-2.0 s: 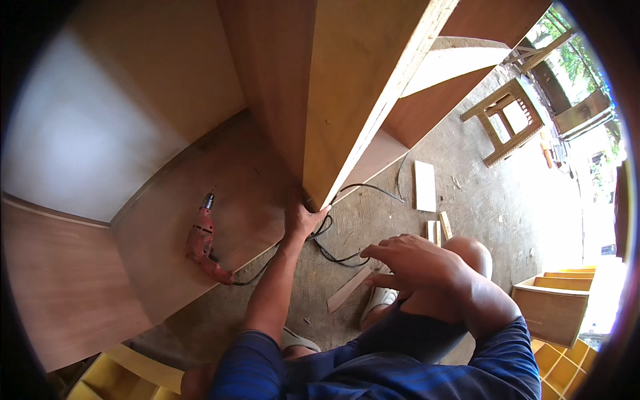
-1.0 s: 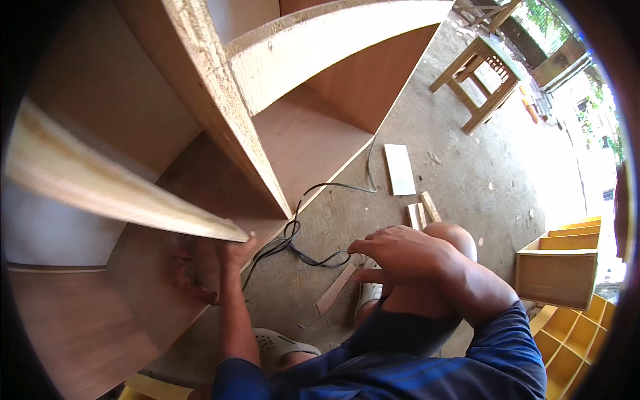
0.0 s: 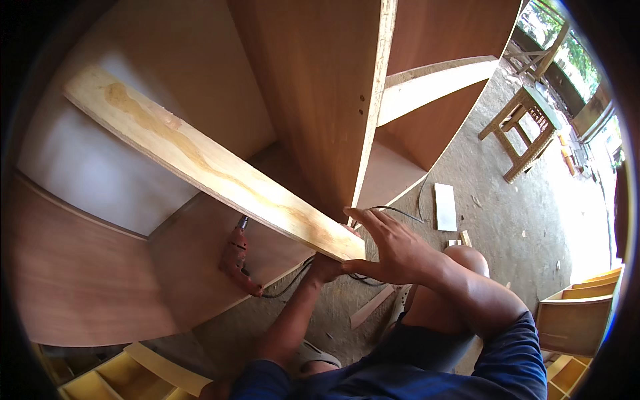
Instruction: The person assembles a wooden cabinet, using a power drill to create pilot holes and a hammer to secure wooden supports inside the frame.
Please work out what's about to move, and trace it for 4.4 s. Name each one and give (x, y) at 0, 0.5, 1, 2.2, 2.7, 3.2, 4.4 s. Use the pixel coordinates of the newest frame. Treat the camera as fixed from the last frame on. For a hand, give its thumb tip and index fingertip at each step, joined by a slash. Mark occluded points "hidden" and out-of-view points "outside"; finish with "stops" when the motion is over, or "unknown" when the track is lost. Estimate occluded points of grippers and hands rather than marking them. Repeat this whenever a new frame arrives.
long pale wooden plank: (215, 170) (195, 197) (275, 235) hidden hidden hidden hidden
left hand: (364, 259)/(353, 231) (389, 268)/(380, 227) (345, 250)/(352, 182) (406, 173)/(352, 104) (389, 187)/(343, 157) (345, 239)/(337, 243) (324, 248)/(322, 245)
right hand: (351, 269)/(354, 212) (343, 267)/(346, 212) (414, 216)/(411, 170) unknown

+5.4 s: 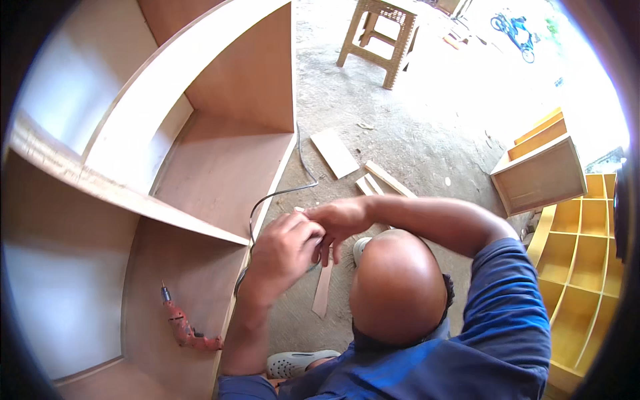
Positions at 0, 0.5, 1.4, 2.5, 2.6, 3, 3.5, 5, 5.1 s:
left hand: (317, 243)/(315, 237) (372, 231)/(376, 214) (340, 238)/(338, 230) (71, 162)/(36, 169) (78, 155)/(49, 153) (97, 140)/(47, 135) (103, 241)/(102, 213) (180, 306)/(184, 331) (182, 312)/(187, 330)
right hand: (302, 216)/(308, 246) (369, 206)/(369, 216) (578, 161)/(567, 168) (149, 155)/(137, 97) (148, 163)/(146, 102) (160, 157)/(162, 95) (153, 158)/(144, 84) (187, 143)/(168, 78) (177, 147)/(159, 83)

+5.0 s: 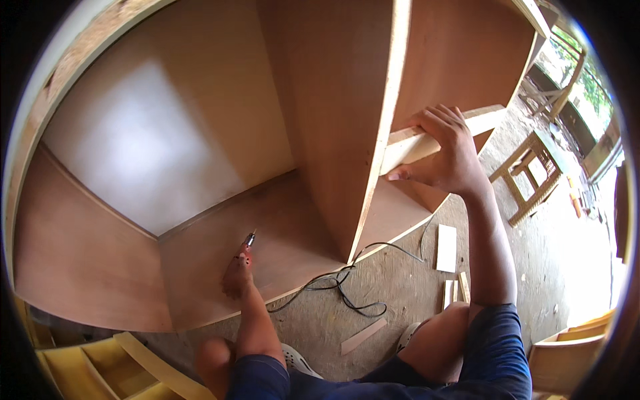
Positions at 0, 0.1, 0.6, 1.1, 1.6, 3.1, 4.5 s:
red corded power drill: (241, 265) (237, 265) (246, 244) (235, 171) (242, 224) (234, 240) (228, 239)
left hand: (245, 256)/(227, 274) (242, 261)/(229, 275) (234, 244)/(244, 243) (185, 206)/(204, 194) (214, 260)/(215, 220) (229, 275)/(216, 221) (203, 270)/(208, 221)
right hand: (398, 175)/(414, 129) (392, 173)/(409, 128) (386, 173)/(404, 129) (392, 171)/(407, 129) (392, 175)/(408, 126) (390, 174)/(406, 128) (386, 181)/(406, 130)

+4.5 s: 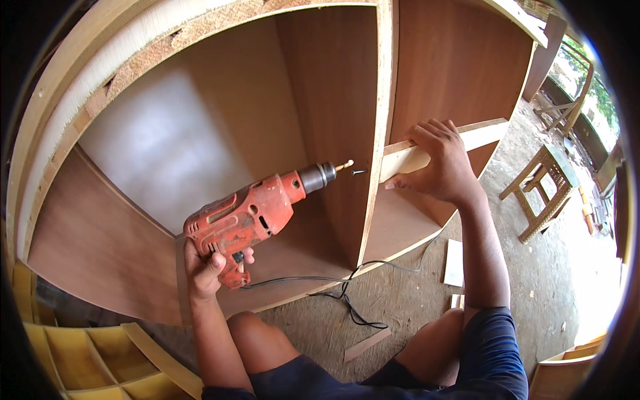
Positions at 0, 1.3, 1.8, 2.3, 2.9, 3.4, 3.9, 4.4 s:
red corded power drill: (247, 217) (265, 196) (256, 196) (284, 90) (279, 69) (209, 36) (239, 197) (266, 239)
left hand: (222, 256)/(230, 217) (227, 238)/(231, 199) (227, 240)/(224, 182) (228, 233)/(226, 164) (230, 235)/(225, 170) (227, 243)/(222, 180) (238, 226)/(259, 232) (260, 251)/(280, 255)
right hand: (392, 191)/(411, 144) (390, 189)/(411, 147) (390, 186)/(406, 144) (390, 192)/(406, 158) (392, 196)/(402, 160) (393, 196)/(409, 161) stops

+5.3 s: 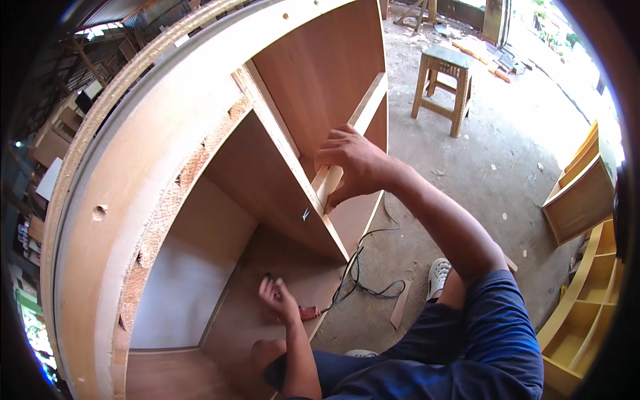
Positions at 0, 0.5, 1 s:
left hand: (278, 281)/(272, 279) (301, 214)/(300, 214) (312, 214)/(308, 214)

